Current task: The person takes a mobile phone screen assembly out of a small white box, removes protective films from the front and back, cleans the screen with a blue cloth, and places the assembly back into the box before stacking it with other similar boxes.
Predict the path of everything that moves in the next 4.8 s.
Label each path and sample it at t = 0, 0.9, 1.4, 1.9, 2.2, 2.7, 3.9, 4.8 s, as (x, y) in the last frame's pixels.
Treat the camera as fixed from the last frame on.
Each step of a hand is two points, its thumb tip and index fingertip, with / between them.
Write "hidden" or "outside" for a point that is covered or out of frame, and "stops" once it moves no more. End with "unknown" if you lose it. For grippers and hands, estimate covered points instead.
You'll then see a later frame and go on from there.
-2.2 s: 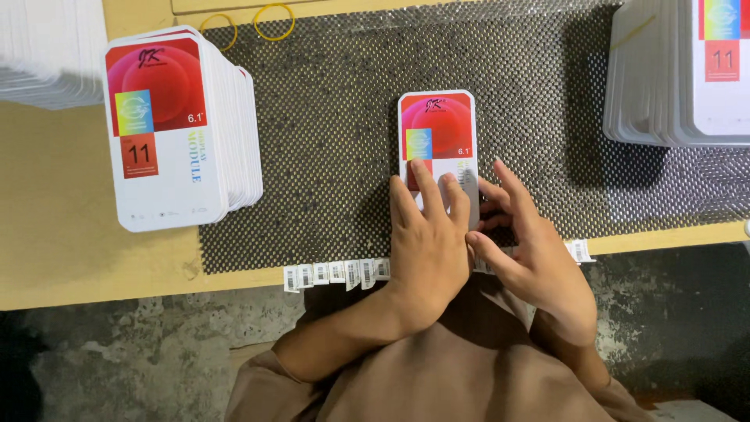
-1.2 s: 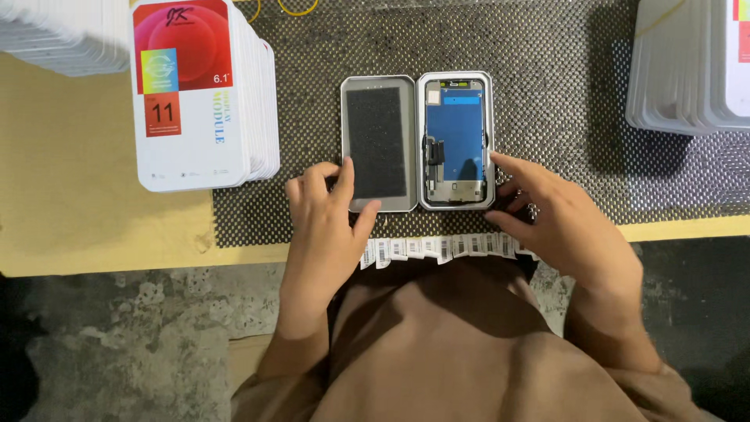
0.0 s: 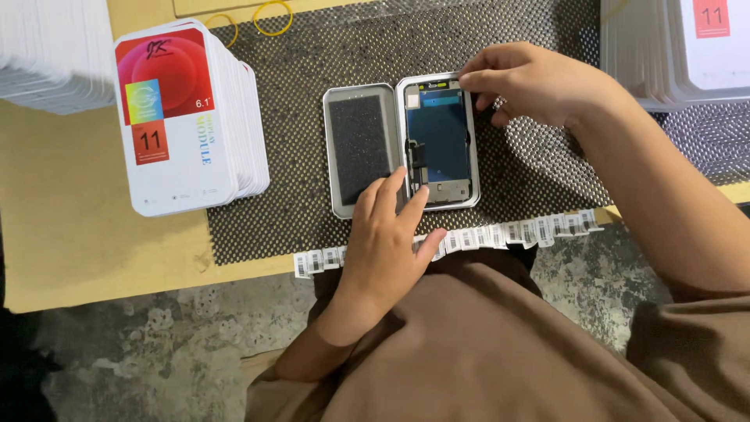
phone screen assembly: (437, 142) (452, 132) (475, 124) (469, 158) (465, 162) (468, 159) (470, 151) (476, 153)
blue protective film: (439, 137) (455, 128) (477, 124) (469, 158) (465, 162) (468, 159) (470, 151) (477, 151)
left hand: (442, 231)/(423, 188) (435, 214)/(429, 188) (453, 235)/(426, 185) (438, 205)/(436, 177) (438, 207)/(434, 180) (440, 203)/(436, 194) (445, 198)/(393, 144) (426, 201)/(399, 146)
right hand: (464, 79)/(459, 87) (466, 173)/(451, 106) (486, 196)/(517, 130) (455, 226)/(505, 144) (457, 215)/(493, 151) (461, 210)/(497, 139) (473, 199)/(504, 130) (464, 191)/(501, 138)

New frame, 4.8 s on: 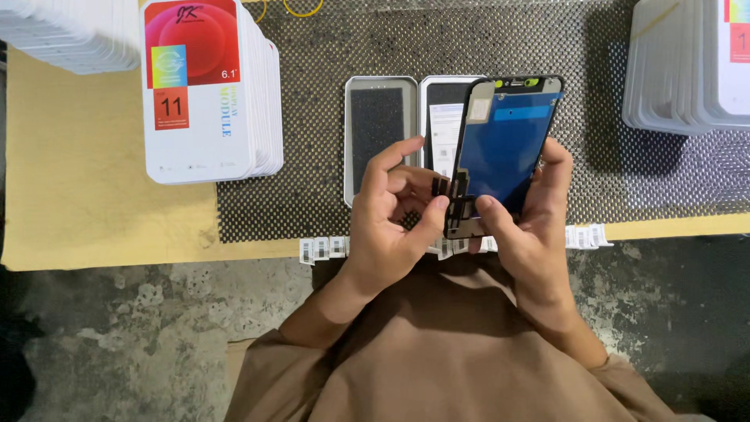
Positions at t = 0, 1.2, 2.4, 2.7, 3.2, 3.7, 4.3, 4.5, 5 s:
phone screen assembly: (500, 157) (501, 156) (495, 162) (495, 162) (504, 166) (512, 203) (498, 174) (496, 173) (462, 139)
clear protective film: hidden hidden hidden hidden hidden (512, 203) (498, 174) (496, 173) (457, 216)
left hand: (443, 201)/(421, 142) (442, 204)/(422, 143) (456, 207)/(426, 146) (453, 205)/(428, 147) (458, 225)/(454, 182) (468, 255)/(495, 222) (462, 250)/(472, 224) (461, 249)/(468, 225) (450, 232)/(453, 210)
right hand: (482, 194)/(525, 144) (471, 190)/(521, 145) (474, 194)/(517, 152) (472, 193)/(514, 151) (559, 218)/(534, 167) (576, 170)/(579, 148) (548, 100)/(550, 71) (547, 93)/(552, 96) (461, 265)/(475, 263)

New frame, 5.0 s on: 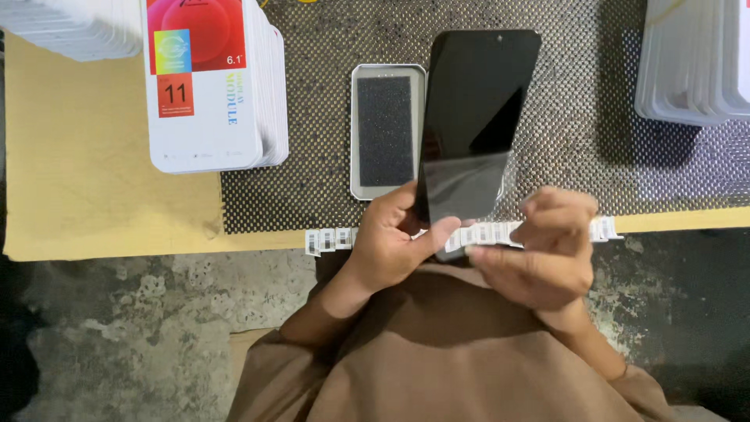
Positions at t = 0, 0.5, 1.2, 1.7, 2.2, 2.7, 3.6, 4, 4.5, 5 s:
phone screen assembly: (473, 127) (436, 109) (423, 109) (467, 123) (455, 124) (444, 125) (455, 135) (494, 171) (486, 155) (496, 168)
clear protective film: (466, 205) (425, 253) (415, 270) (531, 230) (556, 203) (545, 203) (519, 200) (510, 164) (486, 155) (496, 168)
left hand: (460, 222)/(463, 200) (448, 201)/(458, 194) (441, 195)/(443, 192) (452, 216)/(446, 182) (448, 217)/(441, 172) (442, 211)/(434, 172) (439, 210)/(424, 204) (457, 249)/(460, 218) (450, 244)/(452, 204) (453, 257)/(458, 213)
right hand: (470, 255)/(485, 253) (414, 317)/(391, 327) (418, 342)/(397, 354) (605, 246)/(624, 250) (656, 185)/(644, 190) (643, 202)/(633, 205) (623, 200)/(621, 192) (619, 136)/(619, 122) (478, 263)/(449, 242) (654, 182)/(640, 185)

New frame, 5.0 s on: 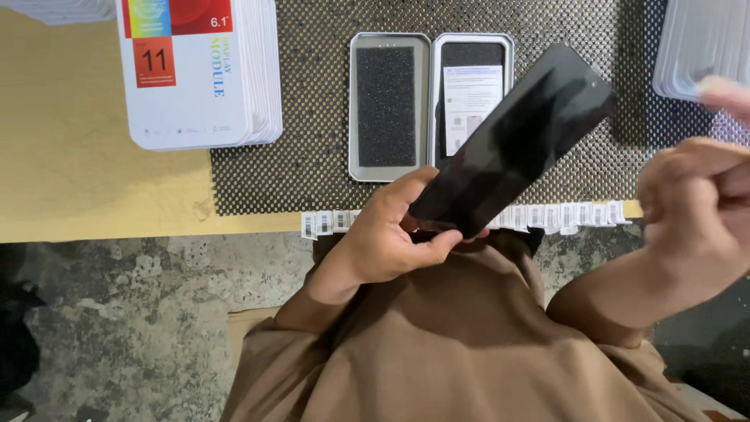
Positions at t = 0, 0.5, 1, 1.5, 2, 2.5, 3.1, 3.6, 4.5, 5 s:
phone screen assembly: (512, 142) (520, 117) (520, 116) (502, 104) (452, 122) (480, 163) (485, 165) (491, 168) (488, 170) (494, 174)
clear protective film: (512, 142) (520, 117) (520, 116) (502, 104) hidden hidden hidden hidden hidden hidden
blue protective film: hidden hidden hidden hidden (454, 116) (480, 163) (485, 165) (491, 168) (490, 171) (496, 177)
left hand: (462, 237)/(468, 191) (474, 227)/(470, 181) (476, 224)/(465, 190) (470, 212)/(468, 173) (467, 196)/(470, 128) (470, 223)/(493, 166) (469, 217)/(491, 172) (472, 219)/(499, 179) (470, 222)/(496, 185) (475, 227)/(499, 188)
right hand: (681, 157)/(666, 161) (493, 209)/(487, 188) (495, 202)/(502, 161) (508, 189)/(494, 157) (442, 213)/(456, 150) (565, 196)/(557, 147) (567, 178)/(561, 122) (573, 176)/(569, 124) (571, 174)/(560, 130) (557, 146)/(566, 138)

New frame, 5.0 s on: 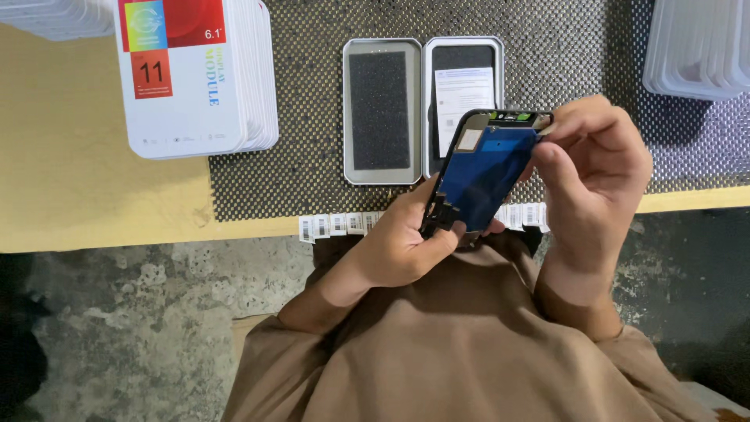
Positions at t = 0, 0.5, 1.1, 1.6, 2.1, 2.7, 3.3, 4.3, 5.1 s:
phone screen assembly: (484, 173) (463, 165) (454, 155) (481, 171) (476, 170) (473, 170) (476, 157) (464, 158) (480, 174)
blue protective film: (486, 176) (464, 174) (446, 193) (477, 201) (474, 198) (469, 200) (456, 196) (452, 195) (464, 207)
white barcode sticker: (613, 206) (613, 206) (613, 206) (613, 206) (608, 208) (652, 204) (505, 172) (464, 159) (479, 171)
left hand: (466, 226)/(490, 187) (457, 225)/(465, 182) (450, 197)/(460, 153) (486, 206)/(499, 159) (485, 203)/(493, 160) (477, 204)/(487, 168) (462, 200)/(469, 180) (450, 203)/(458, 171) (460, 213)/(474, 178)
right hand: (544, 144)/(553, 136) (474, 178)/(490, 185) (523, 216)/(527, 208) (640, 197)/(622, 225) (618, 211)/(602, 226) (661, 211)/(644, 223) (489, 168)/(527, 190) (466, 163)/(540, 143) (496, 184)/(607, 43)

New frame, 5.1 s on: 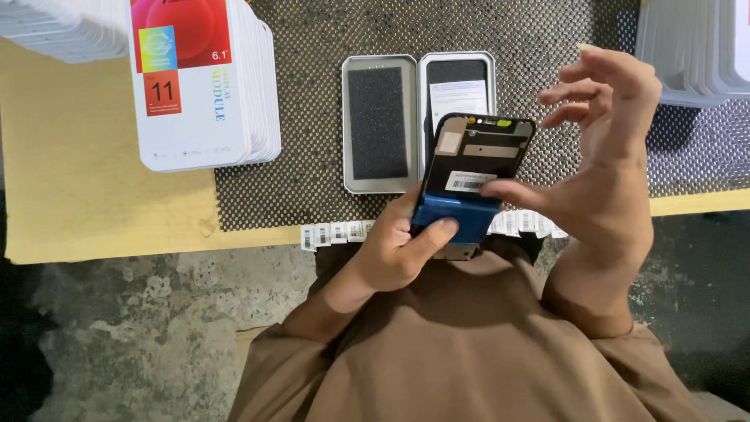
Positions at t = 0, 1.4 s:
phone screen assembly: (471, 185) (455, 181)
blue protective film: (457, 217) (458, 180)
white barcode sticker: (470, 183) (455, 172)
right hand: (486, 194)/(582, 63) (471, 273)/(459, 216)

